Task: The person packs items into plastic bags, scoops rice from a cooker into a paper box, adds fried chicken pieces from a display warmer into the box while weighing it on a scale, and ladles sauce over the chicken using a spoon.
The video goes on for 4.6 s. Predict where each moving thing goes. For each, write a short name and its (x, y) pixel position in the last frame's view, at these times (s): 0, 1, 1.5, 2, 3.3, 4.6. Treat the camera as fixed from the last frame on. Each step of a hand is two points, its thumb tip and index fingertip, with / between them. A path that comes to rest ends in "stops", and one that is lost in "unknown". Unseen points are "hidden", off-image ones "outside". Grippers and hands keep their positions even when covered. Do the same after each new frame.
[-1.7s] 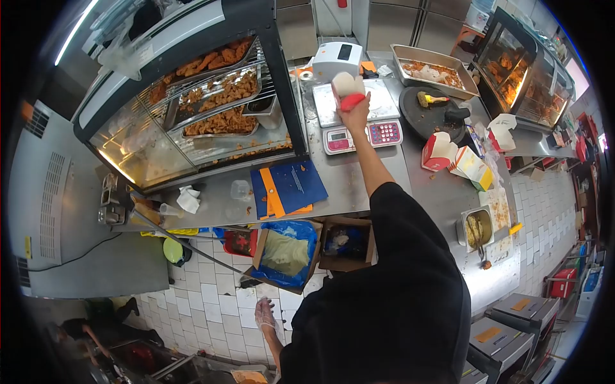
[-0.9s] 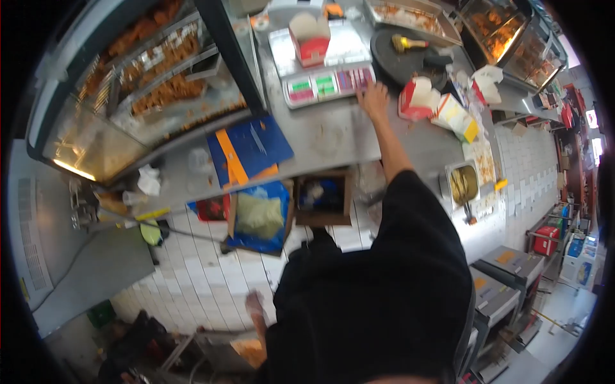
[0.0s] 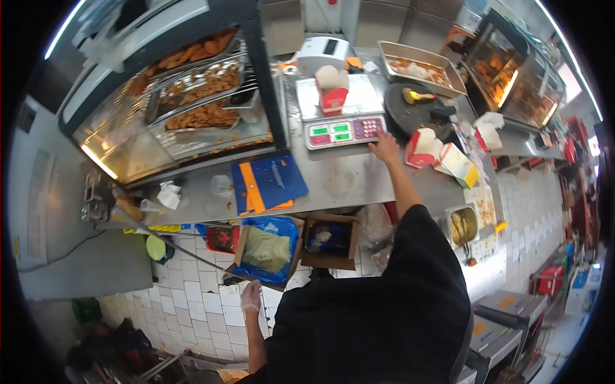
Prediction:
left hand: (257, 283)/(256, 282) (221, 128)/(220, 122) (193, 96)/(193, 95) (160, 82)/(165, 80) (204, 78)/(192, 75) (184, 87)/(178, 80)
right hand: (370, 145)/(379, 131) (357, 171)/(364, 165) stops

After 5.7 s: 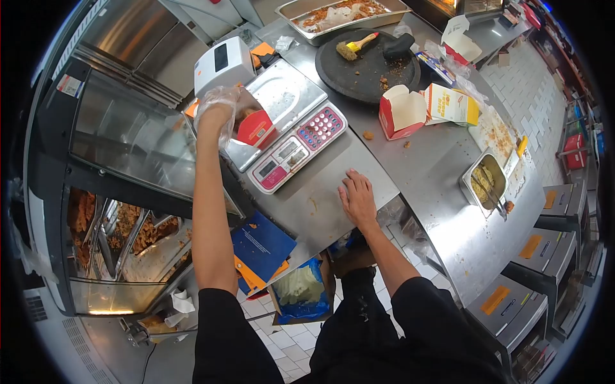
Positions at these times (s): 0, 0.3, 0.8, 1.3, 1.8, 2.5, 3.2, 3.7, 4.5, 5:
left hand: (234, 88)/(232, 96) (241, 92)/(237, 84) (374, 144)/(376, 135) (151, 266)/(150, 266) (131, 219)/(125, 216) (118, 238)/(111, 222) (231, 118)/(231, 105) (231, 104)/(225, 86) (131, 212)/(127, 201) (117, 224)/(117, 226)

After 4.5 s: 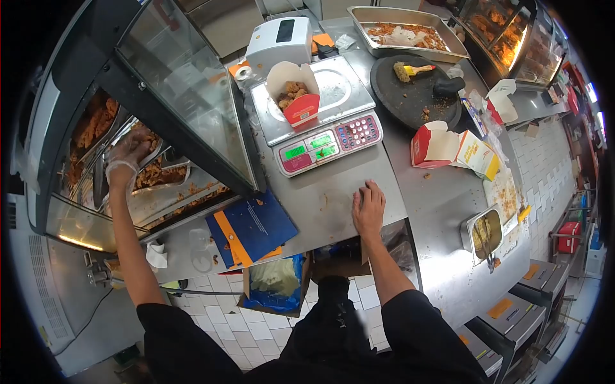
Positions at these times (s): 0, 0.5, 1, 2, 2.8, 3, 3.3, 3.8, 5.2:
handful of fried chicken pieces: hidden (121, 156) (128, 166) hidden hidden hidden hidden hidden hidden
left hand: (145, 145)/(145, 132) (125, 152)/(123, 154) (134, 159)/(129, 161) (152, 132)/(150, 132) (246, 116)/(237, 105) (145, 154)/(143, 144) (151, 131)/(152, 125) (163, 176)/(154, 169) (258, 349)/(256, 348)
right hand: (358, 195)/(363, 190) (357, 194)/(362, 189) (358, 195)/(363, 190) (358, 195)/(363, 190) (358, 194)/(362, 190) (358, 194)/(363, 189) (357, 195)/(362, 190) (358, 195)/(362, 190) (276, 124)/(324, 98)

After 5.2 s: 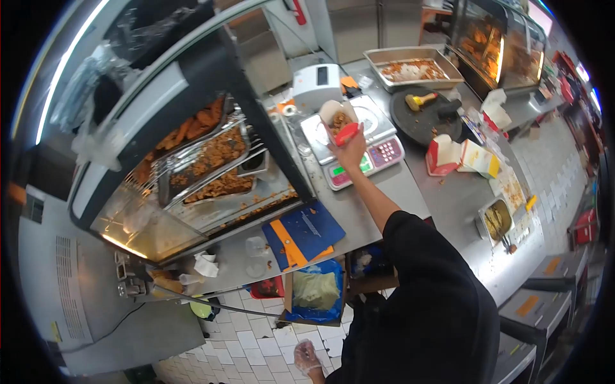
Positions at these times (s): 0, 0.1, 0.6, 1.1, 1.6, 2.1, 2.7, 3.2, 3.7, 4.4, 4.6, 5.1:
red and white paper box: (340, 124) (338, 121) (369, 250) (423, 317) (431, 326) (468, 348) (517, 353) (487, 355) (331, 338) (182, 335) (152, 314) (141, 292)
left hand: (308, 344)/(306, 344) (306, 349)/(303, 348) (225, 184)/(225, 175) (233, 152)/(229, 150) (209, 162)/(204, 155) (483, 353)/(493, 345) (502, 348)/(501, 345) (411, 375)/(408, 371) outside outside outside (156, 339)/(160, 340)
right hand: (329, 145)/(361, 125) (332, 139)/(352, 125) (360, 265)/(384, 242) (405, 329)/(434, 318) (414, 336)/(440, 322) (450, 353)/(476, 342) (506, 359)/(523, 352) (470, 363)/(491, 349) (330, 350)/(339, 328) (191, 342)/(183, 324) (159, 323)/(153, 306) (155, 303)/(155, 294)

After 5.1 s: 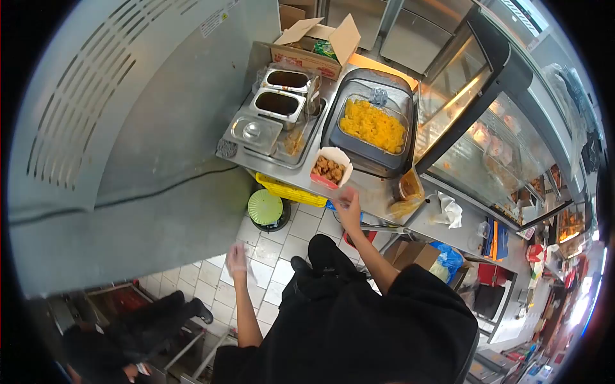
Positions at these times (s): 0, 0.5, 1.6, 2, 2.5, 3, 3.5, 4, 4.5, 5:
steel pan of dark sauce: (278, 105) (276, 106) (316, 117) (338, 127) (350, 137) (367, 150) (356, 146) (348, 143) (331, 134) (323, 134)
small sauce ladle: hidden hidden (336, 121) hidden hidden hidden (366, 155) (349, 146) (351, 140) (346, 143)
left hand: (240, 245)/(241, 247) (262, 97)/(258, 100) (290, 118)/(288, 119) (314, 127)/(314, 121) (325, 140)/(325, 132) (346, 154)/(340, 150) (335, 147)/(334, 135) (326, 145)/(326, 135) (307, 137)/(305, 134) (301, 134)/(298, 133)
right hand: (333, 201)/(345, 189) (306, 207)/(305, 202) (338, 127)/(352, 120) (346, 132)/(349, 127) (353, 148)/(356, 148) (364, 160)/(366, 160) (379, 172)/(376, 173) (359, 155)/(358, 156) (367, 161)/(363, 162) (361, 166)/(356, 168)

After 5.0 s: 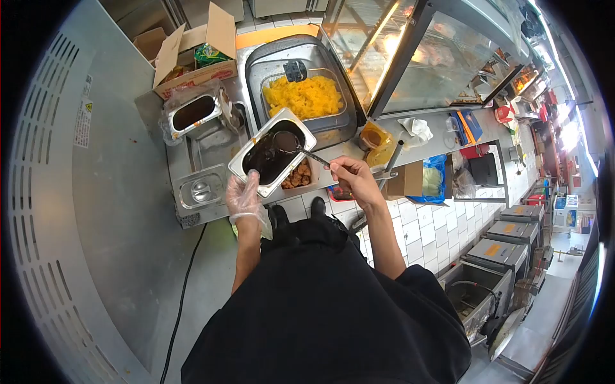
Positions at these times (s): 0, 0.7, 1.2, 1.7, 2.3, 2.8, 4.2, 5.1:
steel pan of dark sauce: (273, 153) (244, 148) (242, 149) (244, 149) (248, 146) (246, 145) (268, 149) (269, 149)
small sauce ladle: (304, 151) (304, 176) (299, 173) (307, 172) (310, 172) (306, 178) (291, 151) (288, 161)
left hand: (254, 172)/(250, 173) (226, 169)/(225, 180) (225, 171)/(223, 181) (225, 169)/(224, 175) (229, 164)/(225, 179) (227, 164)/(224, 176) (246, 168)/(242, 166) (242, 165)/(239, 170)
right hand: (334, 166)/(329, 169) (323, 184)/(324, 184) (317, 180)/(320, 179) (324, 182)/(326, 182) (324, 186)/(327, 186) (323, 191)/(325, 189) (316, 159)/(318, 164) (303, 168)/(302, 167)

